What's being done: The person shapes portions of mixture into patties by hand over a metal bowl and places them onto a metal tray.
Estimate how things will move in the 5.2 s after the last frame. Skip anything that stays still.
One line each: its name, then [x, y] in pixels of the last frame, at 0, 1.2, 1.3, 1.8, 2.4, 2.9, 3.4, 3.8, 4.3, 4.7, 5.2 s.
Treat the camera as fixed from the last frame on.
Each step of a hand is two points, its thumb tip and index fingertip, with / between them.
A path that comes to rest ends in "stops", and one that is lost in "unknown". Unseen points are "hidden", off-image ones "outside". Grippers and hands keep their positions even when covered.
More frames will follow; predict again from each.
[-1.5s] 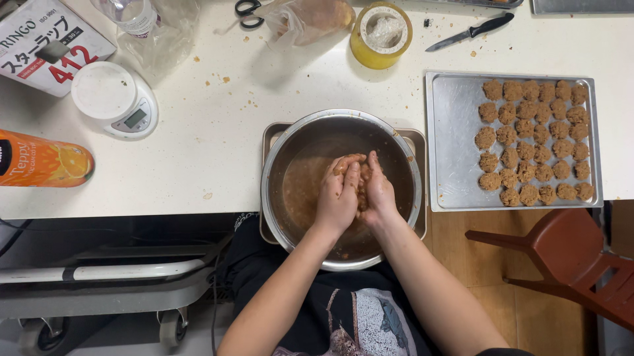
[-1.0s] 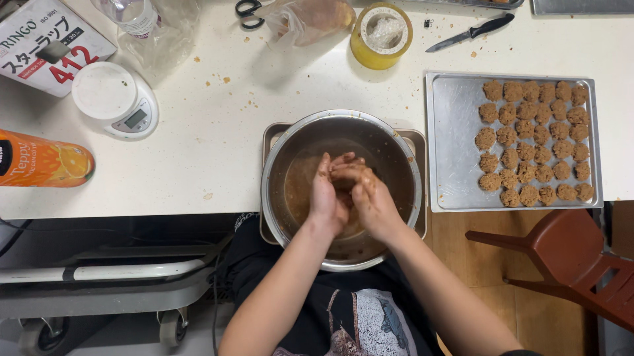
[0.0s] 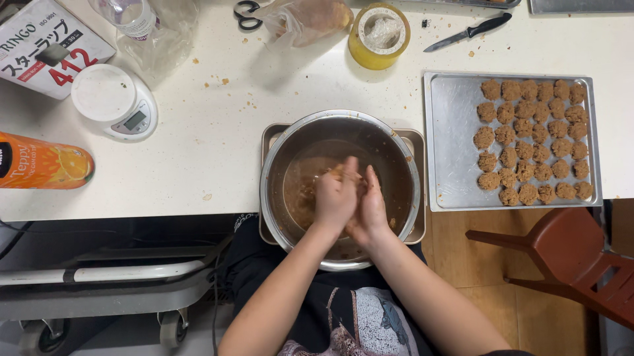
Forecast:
brown mixture patty: [359, 192] [347, 183] hidden hidden hidden [364, 193] [334, 192] [326, 189] [326, 188] [349, 196] [345, 198]
left hand: [353, 160]/[358, 187] [329, 163]/[340, 156] [326, 159]/[344, 152] [312, 154]/[327, 179] [379, 175]/[367, 182] [342, 167]/[339, 158] [314, 155]/[339, 154] [301, 156]/[320, 176] [301, 160]/[324, 175] [344, 176]/[345, 158] [306, 159]/[351, 144]
right hand: [371, 169]/[341, 171] [356, 159]/[343, 176] [341, 188]/[334, 173] [387, 189]/[373, 156] [376, 164]/[343, 163] [383, 148]/[378, 181] [330, 203]/[327, 172] [379, 182]/[369, 159] [356, 182]/[348, 176] [359, 179]/[362, 150] [325, 210]/[319, 182]

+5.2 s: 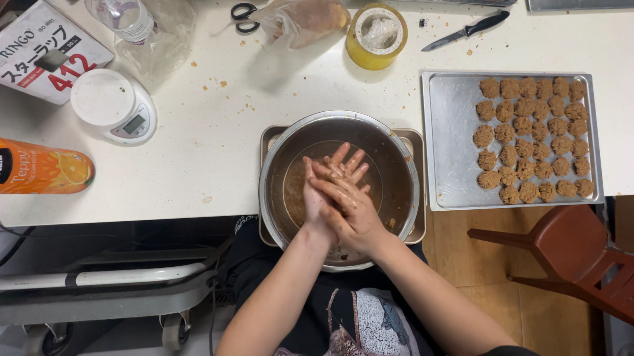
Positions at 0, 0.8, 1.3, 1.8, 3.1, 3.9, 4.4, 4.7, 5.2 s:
brown mixture patty: [343, 197] [336, 202] [320, 188] [314, 189] [338, 201] [341, 202] [349, 204] [349, 204] [350, 209]
left hand: [303, 159]/[348, 144] [299, 158]/[350, 140] [275, 157]/[320, 126] [271, 157]/[316, 127] [303, 158]/[349, 143] [314, 153]/[361, 147] [332, 155]/[372, 154] [337, 156]/[373, 153] [339, 163]/[372, 162]
right hand: [323, 209]/[316, 182] [363, 213]/[339, 148] [326, 236]/[347, 157] [356, 284]/[336, 207] [349, 199]/[377, 149] [394, 184]/[369, 180] [364, 177]/[370, 187] [357, 183]/[366, 181] [355, 193]/[350, 197]

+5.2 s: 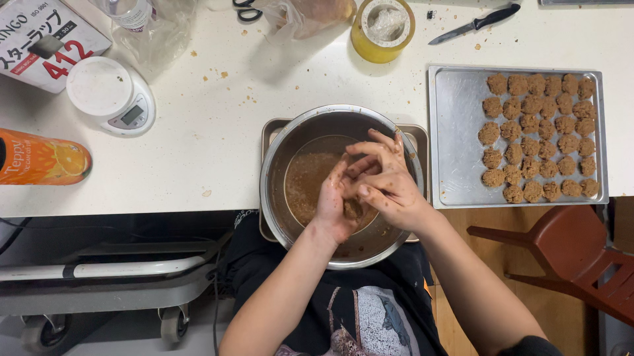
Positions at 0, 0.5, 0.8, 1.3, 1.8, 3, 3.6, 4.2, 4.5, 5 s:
brown mixture patty: [353, 208] [345, 205] [340, 202] [345, 200] [350, 201] [343, 201] [320, 193] [314, 191] [316, 191] [322, 193]
left hand: [342, 160]/[376, 160] [314, 150]/[375, 139] [299, 149]/[366, 134] [303, 147]/[372, 130] [310, 153]/[364, 131] [296, 153]/[358, 131] [271, 150]/[326, 124] [266, 148]/[315, 120] [267, 147]/[315, 120] [276, 148]/[325, 124]
right hand: [359, 192]/[353, 196] [397, 199]/[373, 160] [371, 229]/[349, 175] [390, 236]/[357, 177] [346, 209]/[346, 174] [424, 211]/[376, 130] [337, 202]/[333, 175] [322, 215]/[322, 231] [367, 167]/[374, 189] [373, 164]/[382, 188]

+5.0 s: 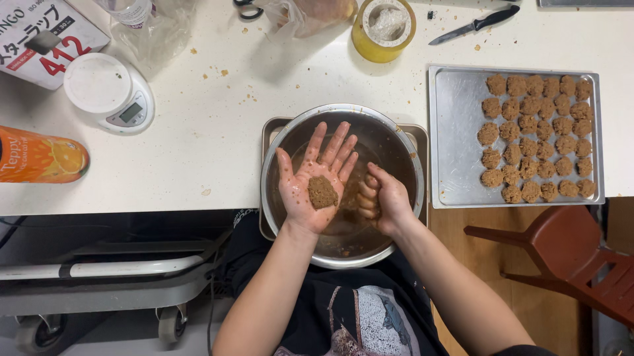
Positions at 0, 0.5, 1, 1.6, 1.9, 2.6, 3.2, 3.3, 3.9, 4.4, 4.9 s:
brown mixture patty: [322, 192] [323, 190] [348, 198] [356, 195] [356, 197] hidden hidden hidden [336, 194] [340, 195] [347, 196]
left hand: [276, 147]/[325, 123] [284, 146]/[327, 129] [316, 146]/[363, 134] [354, 153]/[382, 135] [354, 154]/[386, 137] [328, 147]/[378, 134] [315, 145]/[364, 129] [311, 146]/[359, 129] [290, 140]/[347, 117] [292, 148]/[343, 121] [308, 153]/[351, 123]
right hand: [373, 163]/[382, 187] [401, 143]/[371, 164] [412, 209]/[344, 185] [448, 251]/[364, 164] [443, 250]/[364, 169] [354, 232]/[339, 181] [331, 202]/[330, 168] [324, 205]/[321, 168] [425, 187]/[396, 143] [393, 239]/[368, 156] [419, 180]/[390, 148]

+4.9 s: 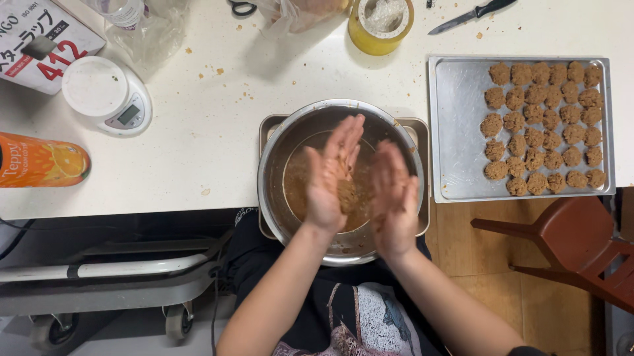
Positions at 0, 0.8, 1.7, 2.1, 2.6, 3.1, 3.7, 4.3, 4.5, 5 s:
brown mixture patty: [346, 193] hidden [367, 197] [335, 183] [341, 186] [345, 192] hidden hidden hidden hidden
left hand: [306, 151]/[349, 120] [390, 181]/[384, 136] [383, 203]/[387, 164] [305, 153]/[326, 164] [333, 147]/[341, 164] [331, 152]/[340, 184] [400, 193]/[398, 150] [427, 209]/[426, 152] [428, 220]/[427, 152] [409, 232]/[421, 156]
right hand: [418, 176]/[389, 144] [376, 166]/[354, 160] [411, 161]/[351, 161] [408, 167]/[372, 149] [367, 180]/[354, 148] [377, 174]/[360, 154] [400, 146]/[359, 138] [412, 150]/[331, 151] [416, 151]/[334, 147] [419, 163]/[358, 136]

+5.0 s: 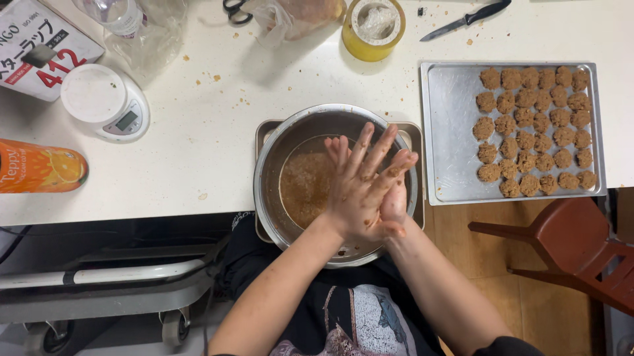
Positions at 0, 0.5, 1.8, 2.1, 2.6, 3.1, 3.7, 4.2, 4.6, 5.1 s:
brown mixture patty: hidden [383, 188] hidden [342, 179] [343, 187] [352, 194] [376, 203] [395, 211] [410, 216] [475, 196]
left hand: [402, 230]/[412, 155] [410, 186]/[402, 141] [372, 172]/[372, 135] [335, 153]/[342, 133] [326, 155]/[350, 138] [338, 161]/[371, 157] [346, 163]/[390, 165] [361, 182]/[393, 186] [371, 183]/[397, 191] [374, 180]/[402, 188]
right hand: [411, 163]/[351, 138] [404, 144]/[355, 134] [424, 160]/[367, 133] [430, 172]/[381, 128] [395, 197]/[386, 140] [354, 214]/[357, 169] [379, 226]/[358, 206] [392, 240]/[379, 224] [419, 228]/[412, 207] [468, 203]/[467, 189]

